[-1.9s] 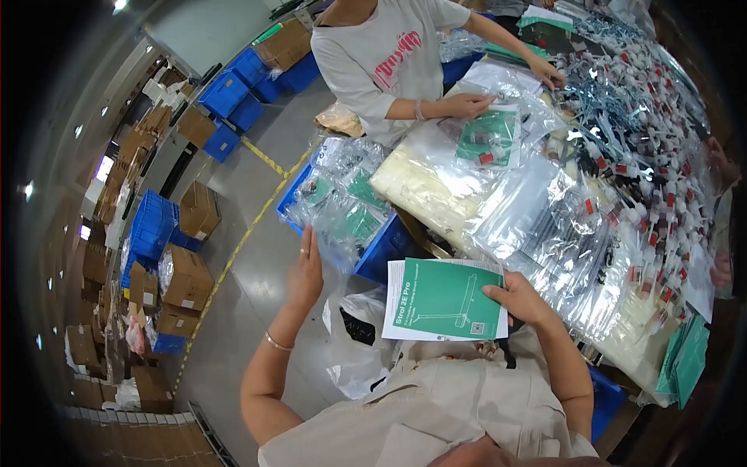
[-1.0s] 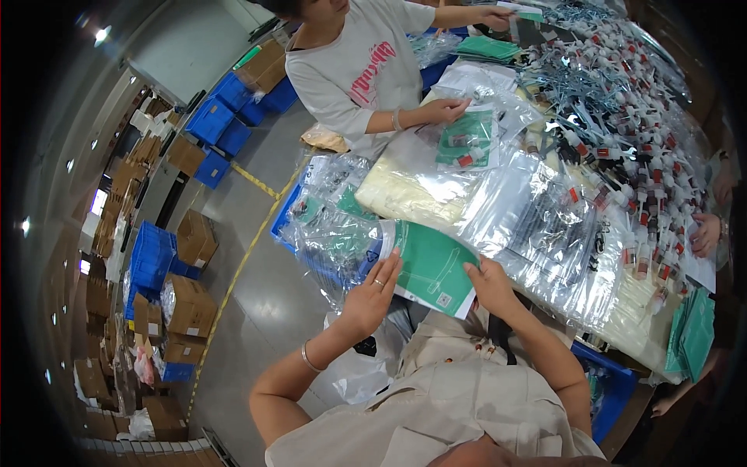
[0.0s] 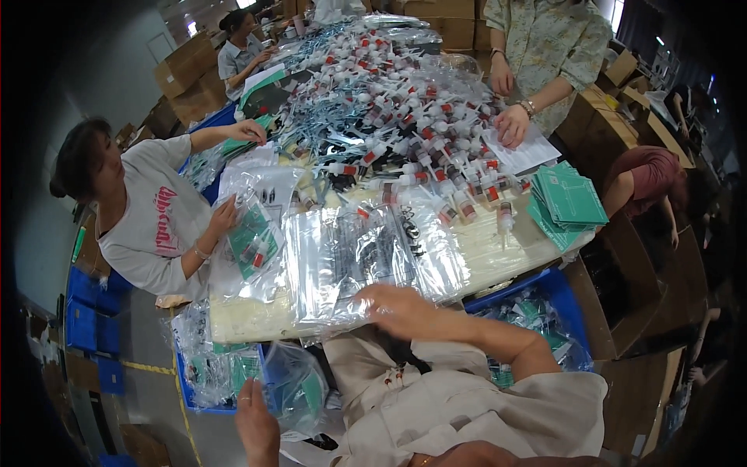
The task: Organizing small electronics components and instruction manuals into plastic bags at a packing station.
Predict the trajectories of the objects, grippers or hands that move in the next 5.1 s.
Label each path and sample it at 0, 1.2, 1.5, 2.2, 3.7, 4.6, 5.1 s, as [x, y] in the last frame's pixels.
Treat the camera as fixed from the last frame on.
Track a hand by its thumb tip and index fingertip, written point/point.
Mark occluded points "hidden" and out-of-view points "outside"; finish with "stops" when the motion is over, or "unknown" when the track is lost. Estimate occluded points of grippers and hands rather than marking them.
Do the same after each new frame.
green manual with white sheet: [306, 393] [298, 373] [292, 372] [304, 375] [296, 371] [297, 370] [313, 376]
clear plastic bag: [292, 388] [293, 372] [292, 372] [300, 377] [292, 373] [295, 367] [301, 379]
small red-labelled bottles: hidden hidden [307, 357] [301, 374] [284, 370] [283, 362] [298, 367]
left hand: [258, 409]/[258, 384] [264, 392]/[251, 354] [278, 388]/[261, 350] [284, 399]/[273, 364] [281, 399]/[267, 370] [287, 394]/[270, 356] [281, 406]/[269, 372]
right hand: [370, 316]/[359, 299] [354, 208]/[353, 194] [306, 369]/[301, 358] [311, 199]/[311, 192] [319, 132]/[324, 127] [312, 356]/[297, 347] [298, 306]/[290, 303]

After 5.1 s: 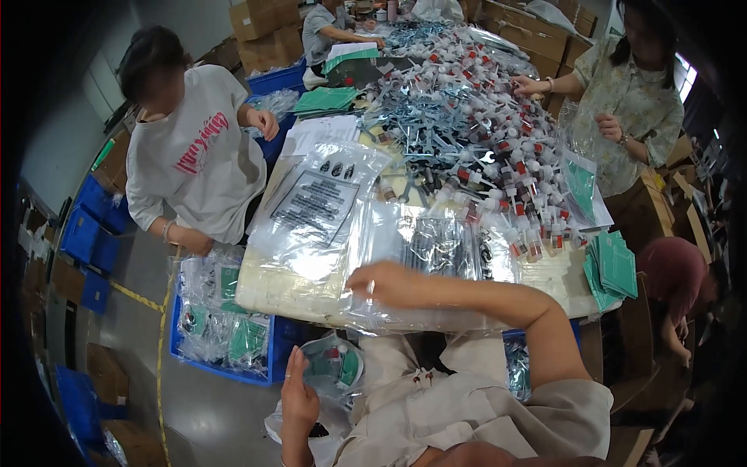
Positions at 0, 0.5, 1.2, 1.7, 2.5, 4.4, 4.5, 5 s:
green manual with white sheet: [345, 367] [342, 362] [341, 364] [341, 366] [339, 367] [401, 434] [427, 434] [575, 425]
clear plastic bag: [331, 367] [331, 363] [331, 365] [331, 367] [327, 367] [434, 427] [457, 426] [577, 409]
left hand: [301, 389]/[299, 352] [304, 386]/[300, 350] [307, 387]/[302, 351] [306, 388]/[302, 354] [301, 389]/[296, 355] [413, 419]/[478, 372] [441, 416]/[501, 367] [497, 356]/[518, 336]
right hand: [359, 294]/[350, 288] [443, 168]/[453, 163] [429, 160]/[436, 163] [437, 149]/[433, 151] [435, 196]/[444, 187] [508, 411]/[514, 406] [532, 412]/[535, 407] [593, 395]/[592, 391]

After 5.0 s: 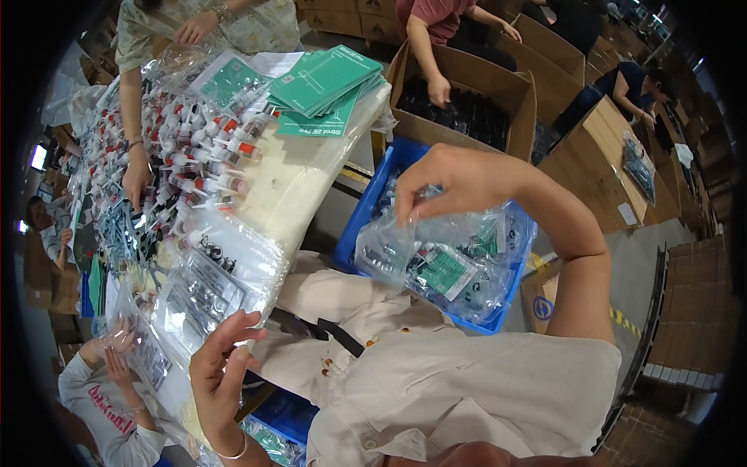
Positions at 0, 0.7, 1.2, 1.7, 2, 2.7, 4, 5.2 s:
clear plastic bag: [420, 257] [440, 273] hidden hidden hidden hidden hidden hidden
left hand: [242, 350]/[239, 311] [244, 337]/[238, 318] [253, 252]/[229, 253] [239, 273]/[235, 273] [232, 304]/[231, 304] [249, 317]/[244, 316] [212, 329]/[210, 324] [199, 318]/[200, 283]
right hand: [416, 224]/[412, 218] [449, 248]/[443, 242] [342, 282]/[331, 275] [217, 252]/[195, 249] [203, 236]/[188, 246] [246, 284]/[253, 288] [221, 330]/[237, 331] [326, 124]/[308, 91]

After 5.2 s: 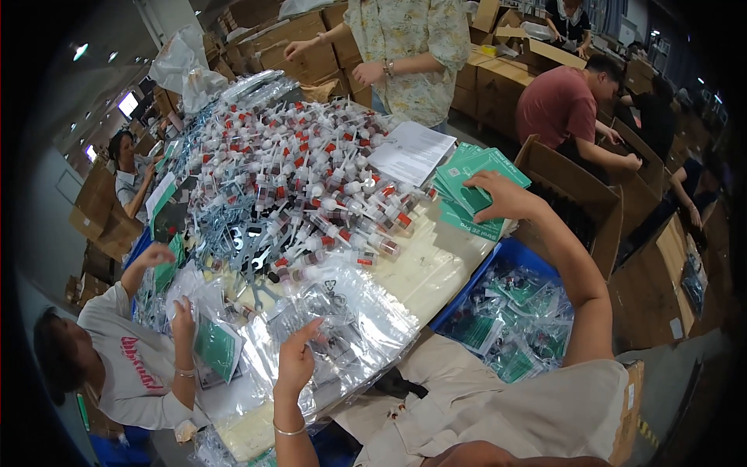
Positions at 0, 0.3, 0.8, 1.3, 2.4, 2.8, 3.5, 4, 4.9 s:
clear plastic bag: [327, 333] [329, 332] [325, 337] [322, 341] [326, 345] [327, 346] [329, 342] [335, 350] [317, 358]
green instruction manual: [484, 181] [485, 182] [483, 184] [464, 200] [360, 335] [358, 340] [354, 334] [307, 321] [320, 312]
white instruction sheet: [412, 152] [412, 152] [412, 152] [412, 152] [418, 157] [420, 159] [426, 149] [338, 203] [313, 297]
right hand: [478, 222]/[467, 185] [481, 217]/[468, 193] [473, 209]/[478, 196] [470, 226]/[467, 205] [430, 137]/[429, 129] [424, 138]/[418, 126] [431, 112]/[430, 105] [385, 183]/[391, 178] [347, 324]/[347, 321]

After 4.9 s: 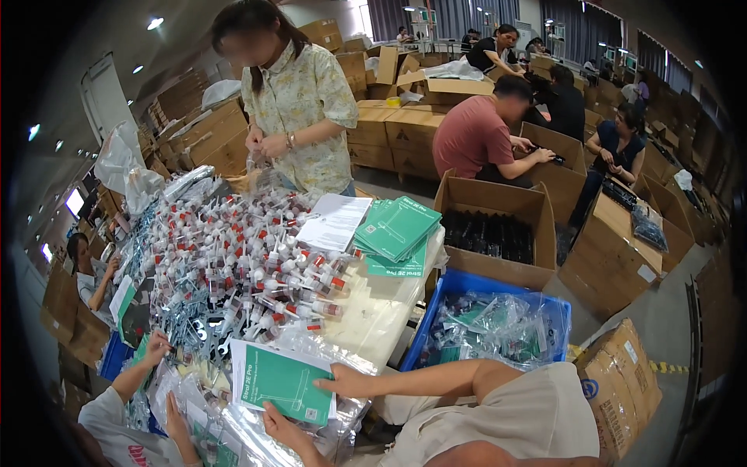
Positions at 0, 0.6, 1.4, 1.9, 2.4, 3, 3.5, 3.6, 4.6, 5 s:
clear plastic bag: [298, 426] outside outside outside outside outside outside outside outside outside
green instruction manual: [286, 384] outside outside outside outside outside outside outside outside outside
white instruction sheet: [274, 371] outside outside outside outside outside hidden hidden hidden hidden
small red-labelled bottles: hidden hidden hidden hidden hidden hidden [328, 275] [333, 270] outside outside
left hand: [267, 408]/[276, 405] outside outside outside outside outside outside outside outside outside
right hand: [311, 388]/[312, 387] [304, 441]/[306, 445] outside outside outside [296, 387]/[283, 380] [336, 290]/[327, 278] [339, 282]/[333, 272] outside [240, 391]/[236, 388]

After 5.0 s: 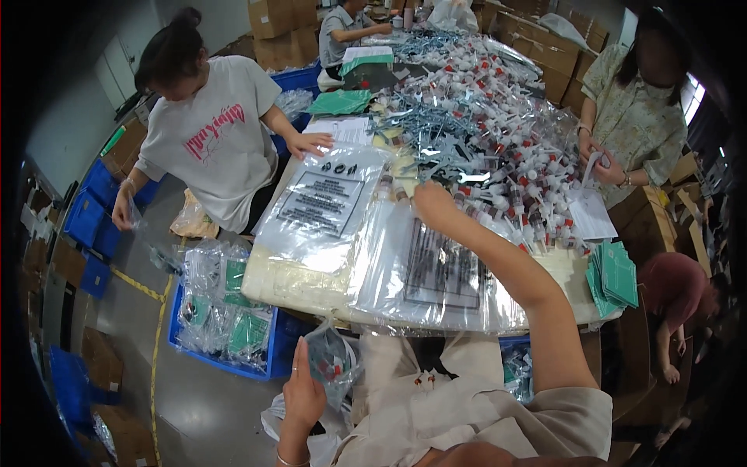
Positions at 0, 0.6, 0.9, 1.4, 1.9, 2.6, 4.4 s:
clear plastic bag: [333, 362] [330, 355] [325, 353] [316, 347] [339, 359] [332, 365] [330, 366]
green instruction manual: [338, 367] [339, 353] [335, 350] [322, 348] [338, 375] [324, 374] [324, 372]
small red-labelled bottles: [330, 365] [330, 353] [327, 351] [312, 347] hidden hidden hidden
flat metal wrench: [420, 187] [414, 180] [411, 170] [416, 174] [333, 357] hidden hidden
left hand: [310, 381]/[301, 342] [311, 372]/[300, 333] [303, 372]/[292, 334] [296, 372]/[281, 329] [323, 391]/[320, 347] [308, 387]/[302, 345] [309, 385]/[303, 347]
right hand: [419, 208]/[418, 202] [419, 183]/[419, 178] [415, 180]/[413, 175] [409, 169]/[409, 175] [328, 358]/[337, 364] [433, 203]/[434, 196] [440, 176]/[442, 168]

